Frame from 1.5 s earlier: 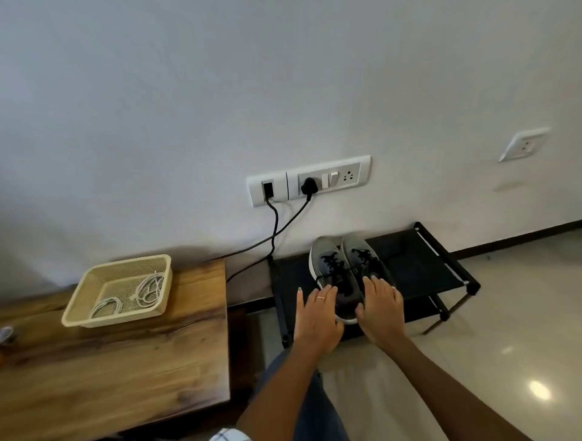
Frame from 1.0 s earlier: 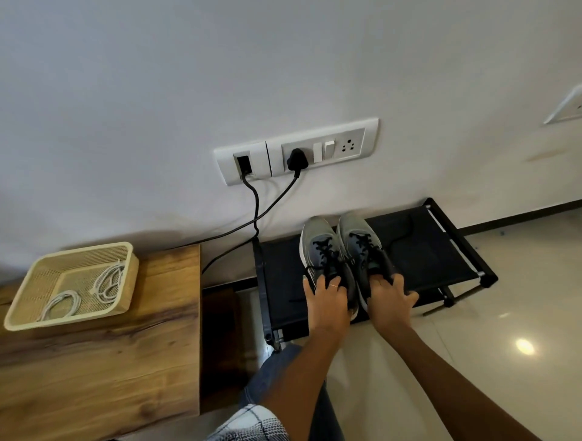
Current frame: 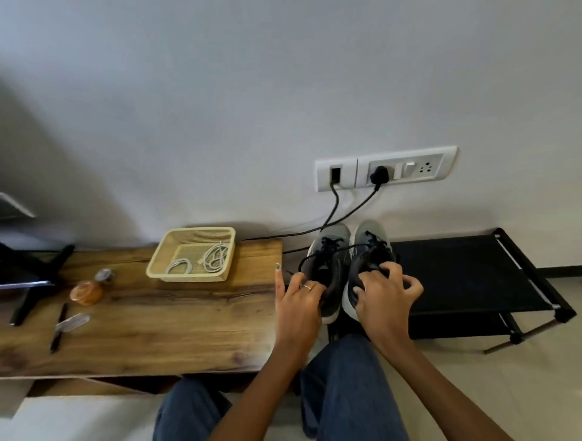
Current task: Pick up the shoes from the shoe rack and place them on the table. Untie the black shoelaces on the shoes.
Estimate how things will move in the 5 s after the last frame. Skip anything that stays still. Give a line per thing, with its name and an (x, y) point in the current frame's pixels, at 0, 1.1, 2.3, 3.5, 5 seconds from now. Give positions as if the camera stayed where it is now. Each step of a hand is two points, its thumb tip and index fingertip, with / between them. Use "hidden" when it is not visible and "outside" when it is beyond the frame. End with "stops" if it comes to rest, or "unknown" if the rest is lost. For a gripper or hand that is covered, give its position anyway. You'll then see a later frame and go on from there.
grey sneaker with black laces: (326, 268) (142, 359) (129, 328) (135, 334) (134, 334)
grey sneaker with black laces: (369, 261) (176, 326) (184, 315) (196, 317) (186, 322)
left hand: (316, 309)/(323, 298) (160, 414)/(162, 388) (166, 369)/(155, 353) (209, 338)/(192, 320) (196, 378)/(162, 366)
right hand: (362, 297)/(361, 291) (218, 373)/(197, 367) (224, 366)/(215, 353) (238, 320)/(233, 313) (208, 330)/(200, 316)

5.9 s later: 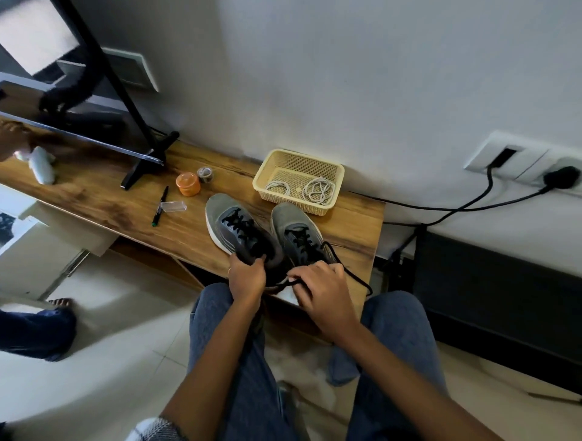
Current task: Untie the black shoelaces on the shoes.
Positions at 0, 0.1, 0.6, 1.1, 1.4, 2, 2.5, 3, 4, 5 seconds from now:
grey sneaker with black laces: (303, 247) (305, 249) (313, 259) (309, 258) (314, 261) (317, 263) (314, 263) stops
left hand: (260, 256)/(243, 251) (261, 256)/(247, 249) (249, 256)/(240, 241) (321, 286)/(296, 265) (314, 296)/(301, 264) (303, 266)/(310, 258) (270, 279)/(285, 276) (311, 277)/(301, 267) (311, 276)/(308, 265) (304, 275)/(302, 269)
right hand: (296, 278)/(290, 275) (303, 276)/(297, 275) (356, 232)/(346, 237) (343, 282)/(337, 260) (340, 293)/(338, 273) (340, 266)/(327, 254) (322, 269)/(315, 260) (318, 270)/(319, 268) (326, 265)/(322, 256) (314, 268)/(312, 255)

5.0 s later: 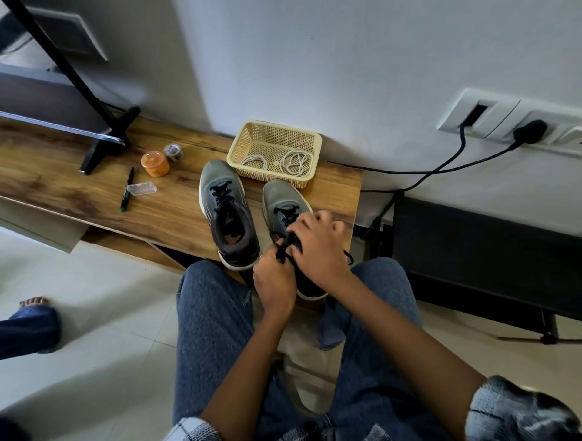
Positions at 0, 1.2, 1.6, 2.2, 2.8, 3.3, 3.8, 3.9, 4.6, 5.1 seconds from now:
left hand: (283, 248)/(281, 242) (285, 246)/(287, 247) (286, 245)/(286, 244) (285, 245)/(277, 236) (285, 244)/(277, 237) (284, 245)/(277, 238) (286, 244)/(277, 236) (288, 242)/(280, 235) (286, 243)/(279, 234) (294, 239)/(292, 230)
right hand: (293, 240)/(289, 228) (296, 230)/(296, 222) (296, 235)/(296, 235) (353, 224)/(353, 226) (296, 247)/(298, 243) (316, 233)/(310, 235) (309, 237)/(306, 228) (297, 239)/(296, 231) (356, 227)/(356, 227) (336, 241)/(335, 233)

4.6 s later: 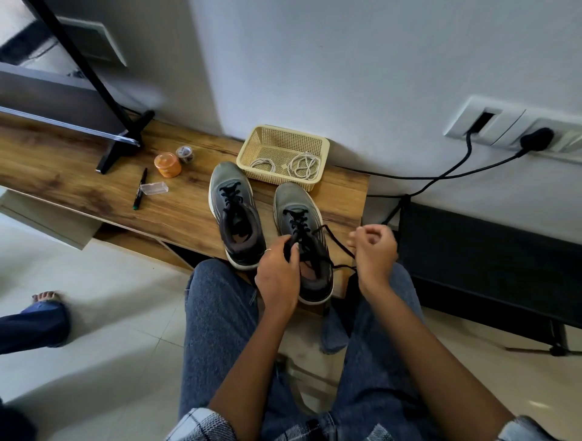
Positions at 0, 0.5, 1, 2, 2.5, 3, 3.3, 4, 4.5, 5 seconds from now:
left hand: (292, 243)/(286, 234) (300, 240)/(298, 230) (296, 236)/(297, 234) (300, 231)/(298, 229) (289, 227)/(289, 229) (309, 230)/(302, 229) (277, 218)/(279, 220) (307, 231)/(304, 238) (305, 232)/(301, 217) (303, 235)/(304, 237)
right hand: (361, 229)/(361, 229) (341, 242)/(340, 235) (316, 254)/(320, 247) (315, 242)/(318, 241) (319, 240)/(323, 250) (320, 241)/(324, 248) stops

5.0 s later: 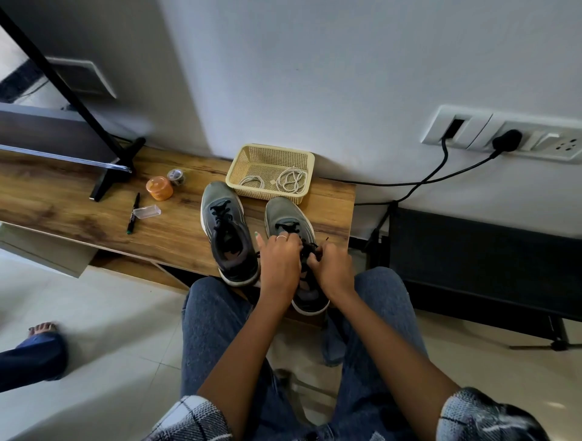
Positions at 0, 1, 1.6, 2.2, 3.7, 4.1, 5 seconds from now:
left hand: (293, 247)/(294, 249) (300, 254)/(296, 258) (259, 234)/(260, 234) (288, 255)/(282, 239) (291, 247)/(288, 244) (281, 238)/(281, 240) (294, 251)/(294, 253)
right hand: (312, 252)/(317, 258) (310, 253)/(315, 260) (315, 254)/(320, 265) (290, 246)/(306, 242) (303, 244)/(306, 248) (314, 242)/(317, 251) (313, 248)/(318, 253)

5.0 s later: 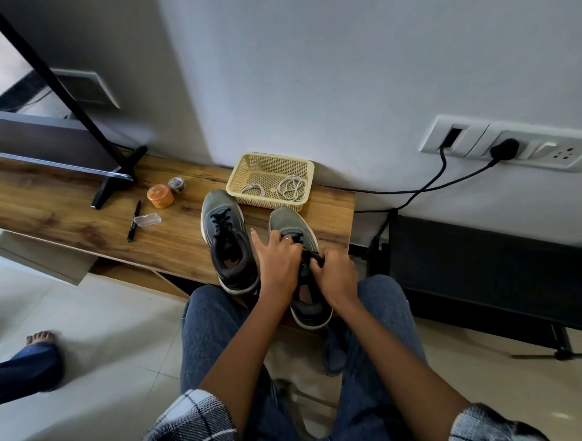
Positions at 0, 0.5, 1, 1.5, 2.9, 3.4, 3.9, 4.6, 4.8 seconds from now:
left hand: (294, 260)/(293, 262) (278, 244)/(281, 246) (309, 263)/(306, 249) (299, 262)/(302, 258) (305, 253)/(305, 254) (271, 248)/(270, 244) (312, 260)/(311, 260) (257, 238)/(256, 238) (279, 251)/(261, 235)
right hand: (312, 256)/(318, 262) (325, 255)/(332, 266) (320, 256)/(324, 260) (322, 255)/(327, 260) (325, 257)/(330, 259) (328, 257)/(331, 262) (326, 256)/(331, 261) (333, 257)/(337, 267) (330, 257)/(333, 264)

